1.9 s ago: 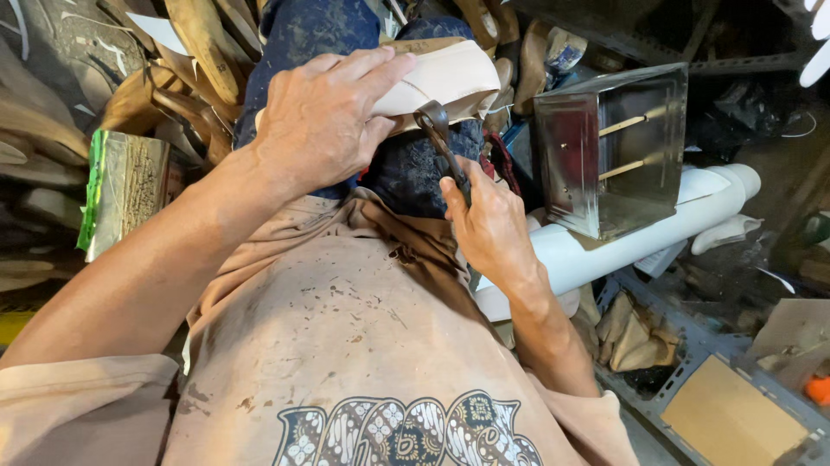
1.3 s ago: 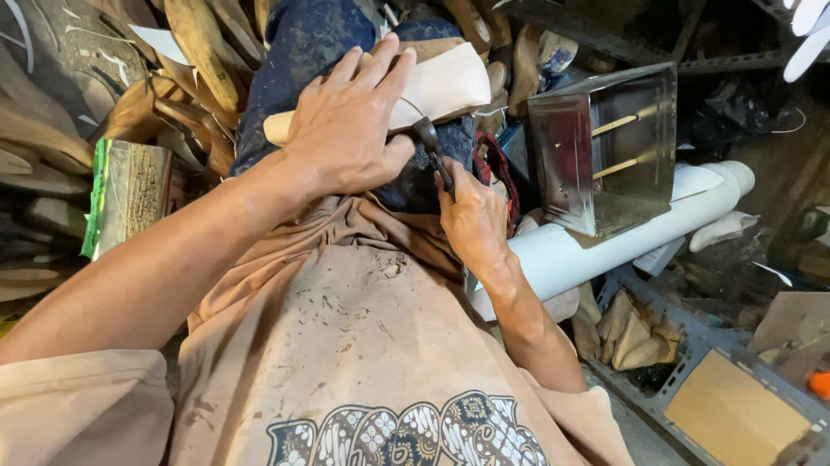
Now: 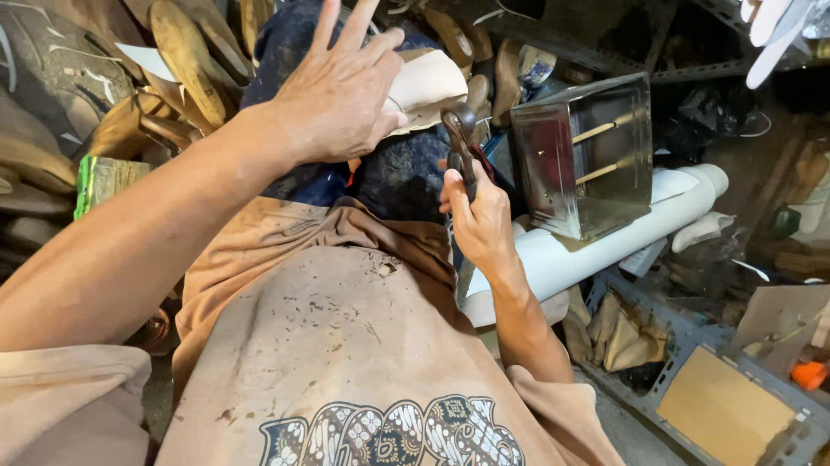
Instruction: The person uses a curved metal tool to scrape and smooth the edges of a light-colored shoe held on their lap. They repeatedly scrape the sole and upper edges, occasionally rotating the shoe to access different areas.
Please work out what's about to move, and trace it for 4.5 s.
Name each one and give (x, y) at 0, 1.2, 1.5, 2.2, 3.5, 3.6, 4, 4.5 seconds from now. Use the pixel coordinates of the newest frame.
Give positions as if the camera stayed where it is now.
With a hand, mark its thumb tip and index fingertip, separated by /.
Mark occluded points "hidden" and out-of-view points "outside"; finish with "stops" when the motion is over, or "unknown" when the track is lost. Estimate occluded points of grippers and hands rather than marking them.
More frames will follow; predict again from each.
light-colored shoe on wooden last: (409, 91) (423, 91) (425, 91) (427, 88) (412, 79) (408, 78) (376, 95) (373, 100)
dark metal lasting pincers: (463, 145) (452, 150) (456, 151) (469, 138) (453, 107) (446, 118) (439, 152) (415, 146)
left hand: (402, 126)/(388, 68) (432, 113)/(432, 48) (431, 108)/(435, 50) (425, 116)/(442, 57) (419, 98)/(436, 33) (409, 103)/(429, 33) (353, 142)/(358, 64) (359, 137)/(357, 83)
right hand: (455, 172)/(442, 165) (452, 176)/(454, 166) (460, 181)/(462, 162) (474, 158)/(483, 140) (451, 142)/(479, 102) (445, 149)/(472, 107) (438, 178)/(428, 173) (430, 169)/(441, 177)

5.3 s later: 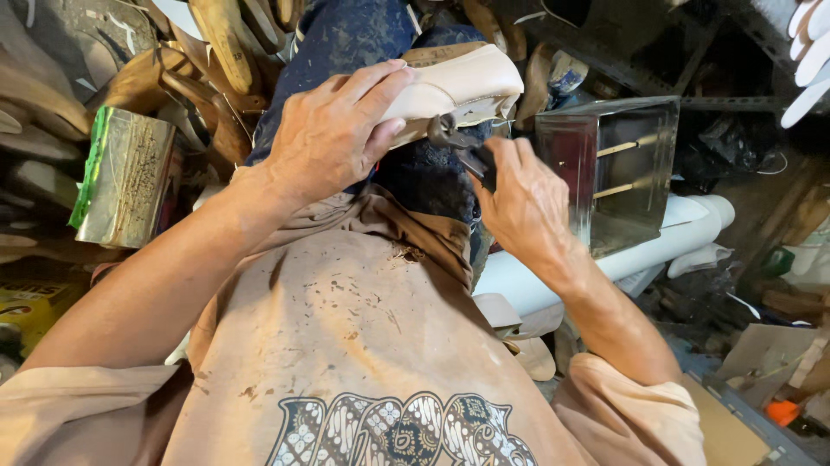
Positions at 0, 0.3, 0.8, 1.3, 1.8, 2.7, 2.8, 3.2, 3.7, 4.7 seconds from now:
light-colored shoe on wooden last: (421, 93) (424, 95) (421, 93) (422, 89) (429, 87) (434, 90) (433, 91) (418, 123) (416, 158) (411, 159)
dark metal lasting pincers: (463, 146) (449, 178) (448, 146) (441, 159) (466, 135) (462, 152) (463, 155) (453, 271) stops
cobbler's hammer with wooden handle: hidden hidden hidden hidden hidden hidden hidden hidden (624, 18) (473, 176)
left hand: (395, 124)/(405, 73) (399, 128)/(412, 78) (397, 122)/(408, 74) (414, 124)/(420, 68) (412, 115)/(423, 68) (434, 122)/(442, 66) (449, 121)/(447, 54) (411, 106)/(409, 88) (414, 137)/(401, 119) (412, 179)/(397, 123)
right hand: (471, 175)/(488, 146) (461, 204)/(459, 183) (459, 169)/(468, 147) (447, 176)/(461, 175) (476, 162)/(486, 161) (463, 169)/(484, 177) (464, 174)/(483, 179) outside (587, 48)/(579, 29) (448, 183)/(461, 183)

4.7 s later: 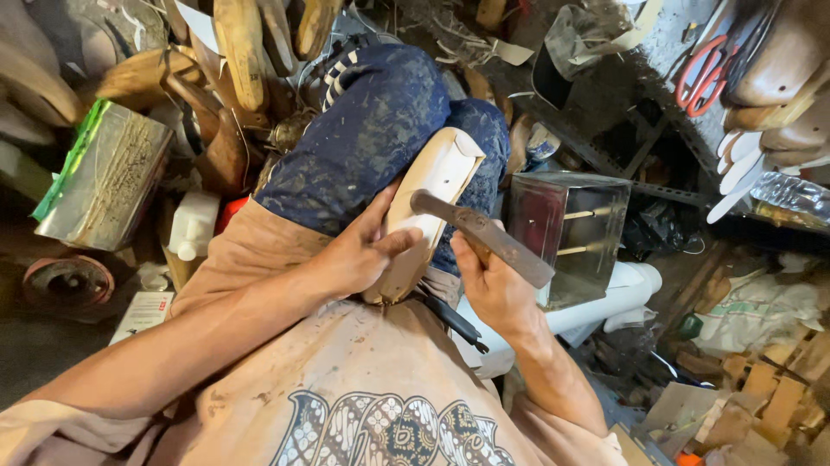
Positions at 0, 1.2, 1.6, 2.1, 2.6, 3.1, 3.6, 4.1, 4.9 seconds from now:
light-colored shoe on wooden last: (425, 210) (444, 214) (440, 176) (431, 173) (439, 179) (446, 188) (462, 183) (523, 169) (461, 148)
cobbler's hammer with wooden handle: (480, 236) (518, 330) (549, 301) (462, 307) (574, 251) (608, 250) hidden hidden outside
left hand: (426, 229)/(415, 175) (397, 283)/(421, 177) (415, 212)/(426, 159) (410, 214)/(421, 164) (400, 215)/(412, 167) (396, 223)/(411, 185) (444, 236)/(448, 153) (495, 176)/(511, 98) (425, 156)/(429, 146)
right hand: (458, 238)/(467, 239) (488, 299)/(486, 295) (502, 261)/(493, 269) (450, 249)/(461, 236) (538, 235)/(548, 230) (531, 249)/(534, 244) (678, 136)/(678, 148) unknown

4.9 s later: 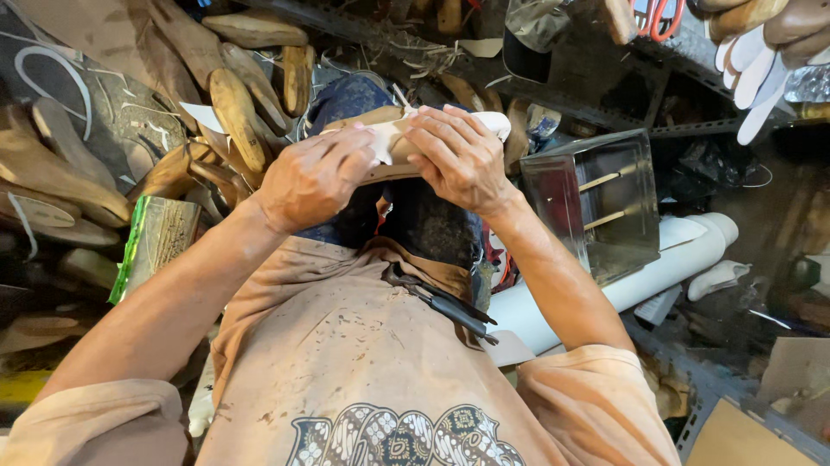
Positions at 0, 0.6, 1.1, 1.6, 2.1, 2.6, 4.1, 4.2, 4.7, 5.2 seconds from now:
light-colored shoe on wooden last: (399, 142) (419, 144) (425, 153) (386, 205) (424, 239) (453, 244) (413, 188) (411, 181) (414, 223) (404, 222)
dark metal lasting pincers: (438, 300) (438, 300) (438, 300) (438, 300) (438, 300) (438, 300) (438, 300) (438, 300) (425, 294) (470, 273)
left hand: (370, 159)/(372, 150) (409, 121)/(403, 124) (422, 149)/(407, 131) (382, 257)/(363, 165) (431, 266)/(337, 215) (457, 281)/(486, 206) (423, 221)/(430, 132) (442, 215)/(449, 129) (421, 280)/(425, 172) (410, 254)/(327, 205)
right hand: (407, 152)/(406, 128) (500, 129)/(505, 91) (493, 146)/(493, 110) (453, 155)/(445, 118) (475, 188)/(478, 161) (511, 227)/(500, 176) (471, 241)/(503, 182) (474, 237)/(491, 211) (443, 297)/(445, 292) (457, 270)/(442, 271)

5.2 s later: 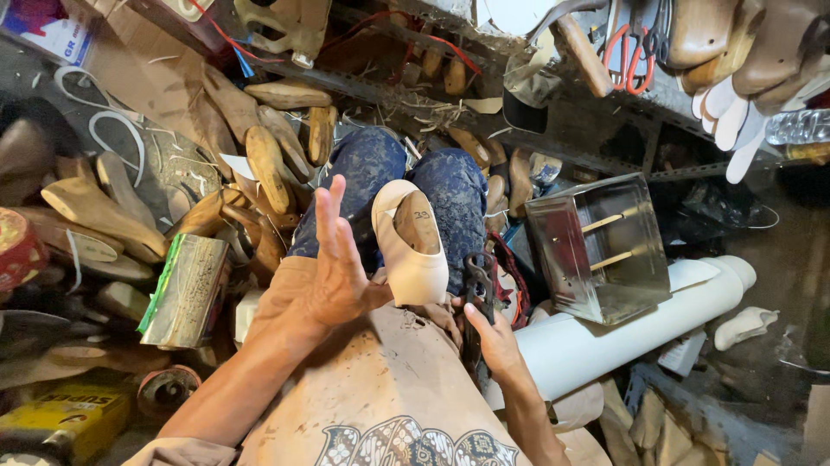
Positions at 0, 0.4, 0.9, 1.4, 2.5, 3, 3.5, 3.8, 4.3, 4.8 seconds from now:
light-colored shoe on wooden last: (410, 241) (399, 179) (409, 165) (402, 195) (403, 196) (399, 201) (397, 206) (402, 170) (410, 166) (411, 158)
dark metal lasting pincers: (477, 304) (464, 287) (428, 234) (434, 302) (441, 322) (441, 322) (441, 322) (431, 315) (434, 249) (414, 218)
left hand: (417, 273)/(345, 222) (381, 207)/(345, 165) (382, 192)/(387, 161) (368, 226)/(352, 182) (388, 215)/(380, 213) (380, 200)/(379, 200) (370, 192)/(365, 180) (358, 168)/(360, 154) (384, 192)/(394, 154) (379, 189)/(390, 161)
right hand: (464, 301)/(451, 302) (456, 305)/(448, 303) (425, 260)/(424, 240) (437, 324)/(435, 289) (391, 219)/(397, 210) (394, 205)/(403, 202) (420, 193)/(430, 167) (447, 322)/(459, 317) (427, 273)/(417, 273) (414, 245)/(416, 223)

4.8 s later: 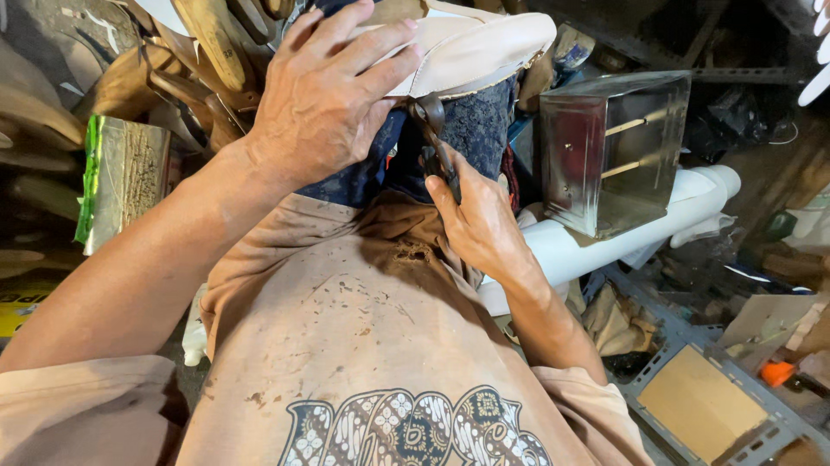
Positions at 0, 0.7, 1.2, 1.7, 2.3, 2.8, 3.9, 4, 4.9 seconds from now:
light-colored shoe on wooden last: (447, 52) (447, 55) (451, 41) (448, 37) (450, 55) (453, 61) (446, 71) (445, 73) (462, 79)
dark metal lasting pincers: (436, 140) (439, 145) (443, 124) (437, 123) (429, 142) (443, 154) (504, 138) (538, 136) (474, 133)
left hand: (392, 97)/(415, 54) (390, 97)/(417, 61) (386, 81)/(423, 29) (389, 84)/(421, 27) (392, 121)/(430, 48) (422, 91)/(427, 25) (405, 122)/(432, 51) (411, 113)/(438, 58) (420, 114)/(449, 64)
right hand: (435, 181)/(436, 144) (435, 182)/(434, 174) (441, 161)/(442, 141) (434, 156)/(443, 134) (430, 176)/(434, 155) (443, 190)/(441, 165) (494, 169)/(491, 143) (515, 162)/(516, 131) (482, 169)/(494, 142)

